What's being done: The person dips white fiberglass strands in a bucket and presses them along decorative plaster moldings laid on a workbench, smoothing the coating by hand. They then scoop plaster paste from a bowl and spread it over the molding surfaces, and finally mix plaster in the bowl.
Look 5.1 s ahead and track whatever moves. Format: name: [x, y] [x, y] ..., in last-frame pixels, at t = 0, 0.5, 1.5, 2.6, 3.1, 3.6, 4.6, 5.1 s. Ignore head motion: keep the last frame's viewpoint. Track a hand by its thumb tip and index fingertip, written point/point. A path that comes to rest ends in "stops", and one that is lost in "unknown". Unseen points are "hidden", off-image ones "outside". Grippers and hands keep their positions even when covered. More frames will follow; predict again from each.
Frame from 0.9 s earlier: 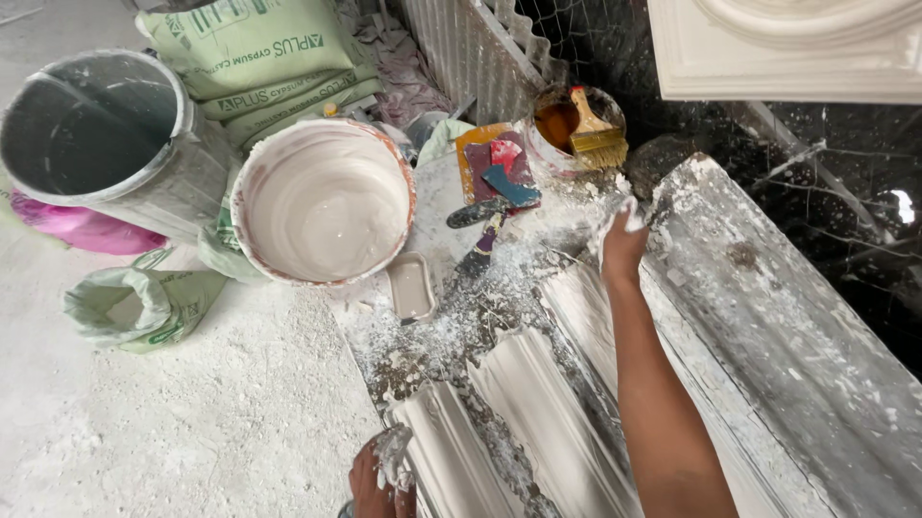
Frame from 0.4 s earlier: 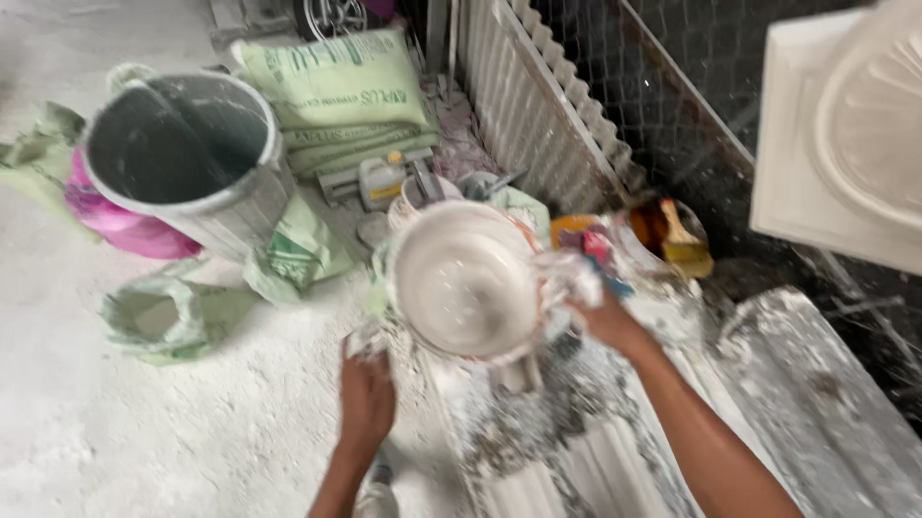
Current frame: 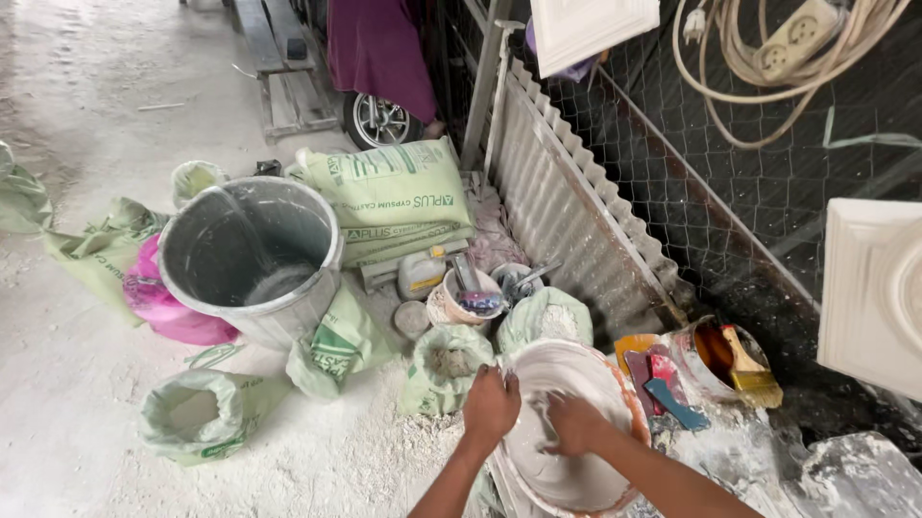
orange-rimmed plaster mixing bowl: [568, 427] [563, 408] [564, 403] [572, 411] [569, 413] [571, 426] [567, 411] [567, 397]
right hand: [538, 457]/[548, 420] [510, 436]/[522, 422] [515, 424]/[520, 416] [536, 419]/[536, 419] [530, 427]/[530, 422] [535, 451]/[532, 447] [554, 471]/[557, 466] [539, 436]/[542, 433]

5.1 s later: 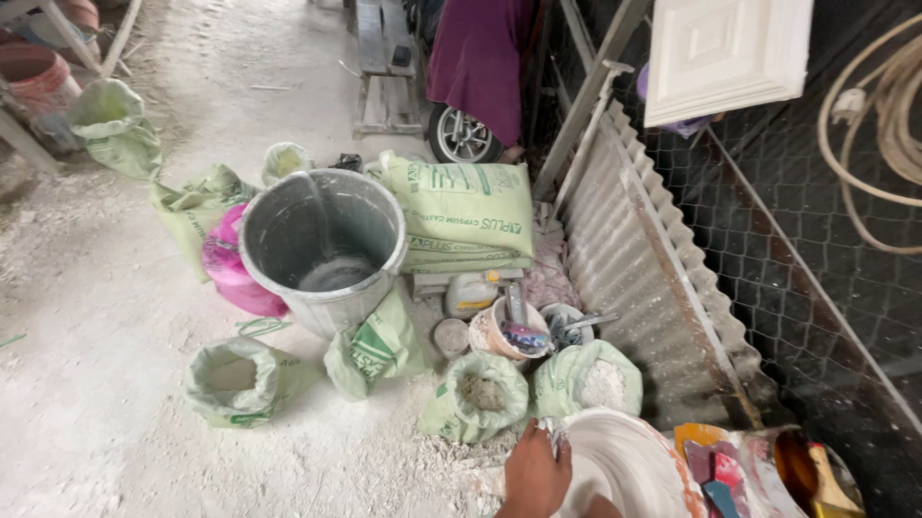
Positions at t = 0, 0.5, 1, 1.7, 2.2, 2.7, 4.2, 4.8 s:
orange-rimmed plaster mixing bowl: [617, 478] [621, 494] [617, 503] [616, 516] outside outside outside outside
left hand: [563, 445]/[548, 438] [560, 446]/[542, 439] [561, 447]/[541, 444] [561, 451]/[534, 442] [558, 454]/[538, 449] [559, 465]/[543, 479] [559, 468]/[541, 459] [543, 479]/[529, 472]
right hand: [569, 505]/[573, 502] [556, 510]/[560, 509] outside [566, 485]/[571, 491] [548, 506]/[556, 514] outside [581, 511]/[585, 513] outside

